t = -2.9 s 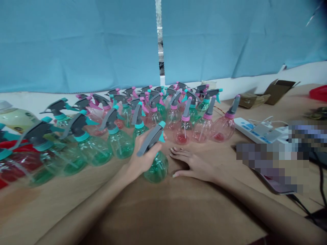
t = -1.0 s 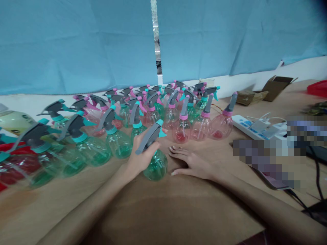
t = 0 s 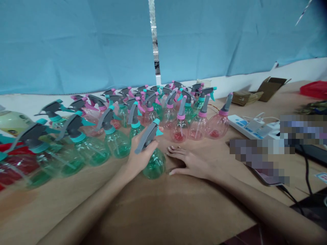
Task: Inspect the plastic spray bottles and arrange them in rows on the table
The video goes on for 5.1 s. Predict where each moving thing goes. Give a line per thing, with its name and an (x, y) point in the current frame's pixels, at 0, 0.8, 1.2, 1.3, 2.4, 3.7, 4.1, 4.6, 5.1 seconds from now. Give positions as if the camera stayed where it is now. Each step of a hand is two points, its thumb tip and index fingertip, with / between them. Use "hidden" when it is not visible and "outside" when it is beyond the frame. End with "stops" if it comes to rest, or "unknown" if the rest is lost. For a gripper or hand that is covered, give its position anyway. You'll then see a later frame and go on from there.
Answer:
green spray bottle with teal collar: (153, 154) (160, 149) (159, 136) (158, 135) (157, 132) stops
pink spray bottle with grey trigger: (180, 125) (180, 125) (180, 125) (180, 125) (180, 125) (167, 179) (142, 195) (134, 182) (129, 183)
left hand: (155, 141)/(159, 138) (173, 138)/(166, 119) (154, 174)/(154, 158) (157, 181)/(158, 165) (172, 167)/(174, 159) (159, 171)/(156, 151) (161, 167)/(165, 148) (147, 154)/(150, 149) (146, 155)/(148, 156)
right hand: (172, 176)/(166, 153) (156, 163)/(162, 138) (158, 142)/(166, 129) (157, 141)/(166, 128) (175, 125)/(183, 118) (163, 182)/(176, 163) (135, 218)/(155, 166) (172, 180)/(167, 157) (170, 178)/(167, 157)

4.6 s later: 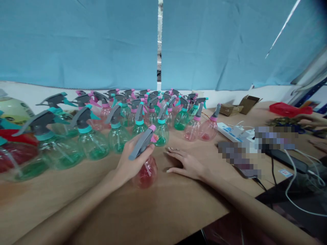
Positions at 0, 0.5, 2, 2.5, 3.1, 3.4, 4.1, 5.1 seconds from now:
left hand: (154, 145)/(155, 141) (154, 144)/(155, 146) (154, 145)/(157, 140) (154, 145)/(156, 140) (156, 142)/(154, 146) (156, 142)/(153, 148) (155, 143)/(157, 137) (155, 142)/(158, 138)

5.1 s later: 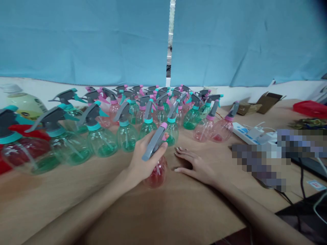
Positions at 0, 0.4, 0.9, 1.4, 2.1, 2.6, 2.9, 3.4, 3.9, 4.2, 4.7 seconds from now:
left hand: (166, 143)/(168, 138) (165, 145)/(167, 147) (165, 145)/(165, 148) (165, 145)/(169, 140) (166, 145)/(169, 139) (166, 144)/(169, 140) (166, 144)/(167, 143) (165, 144)/(163, 147) (165, 143)/(167, 139) stops

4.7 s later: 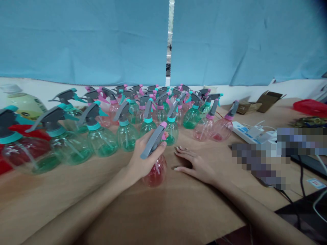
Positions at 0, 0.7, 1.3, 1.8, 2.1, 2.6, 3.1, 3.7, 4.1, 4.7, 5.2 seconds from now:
pink spray bottle with grey trigger: (154, 161) (154, 161) (153, 161) (155, 161) (171, 162) (203, 153) (196, 133) (190, 123) stops
left hand: (166, 143)/(167, 137) (166, 142)/(166, 142) (165, 142)/(165, 144) (164, 142)/(166, 139) (179, 140)/(180, 137) (214, 138)/(210, 129) (186, 156)/(185, 148) (184, 158)/(186, 156) (184, 157)/(186, 158) (184, 159)/(186, 160) (184, 160)/(186, 162)
right hand: (178, 171)/(174, 152) (178, 171)/(175, 152) (178, 171)/(174, 152) (175, 183)/(170, 160) (177, 188)/(175, 155) (192, 169)/(196, 148) (192, 140)/(197, 127) (187, 131)/(192, 120) (196, 134)/(200, 119) (221, 135)/(225, 131) (211, 130)/(218, 121)

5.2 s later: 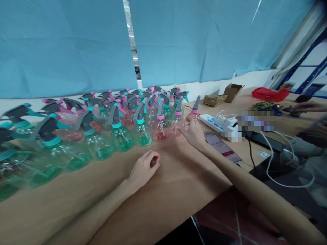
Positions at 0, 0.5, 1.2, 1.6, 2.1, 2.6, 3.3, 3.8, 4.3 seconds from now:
pink spray bottle with grey trigger: (177, 120) (176, 122) (184, 139) (164, 155) (129, 161) (128, 159) (127, 159) (128, 157) (129, 156)
left hand: (156, 160)/(159, 161) (156, 160)/(159, 161) (179, 145)/(174, 135) (175, 142)/(172, 130) (134, 147)/(141, 135) (134, 146)/(139, 138) (131, 146)/(137, 143) (132, 144)/(137, 143) (133, 144)/(138, 140)
right hand: (180, 127)/(185, 119) (175, 122)/(181, 116) (182, 141)/(187, 133) (156, 169)/(161, 147) (145, 167)/(143, 156) (153, 157)/(148, 155) stops

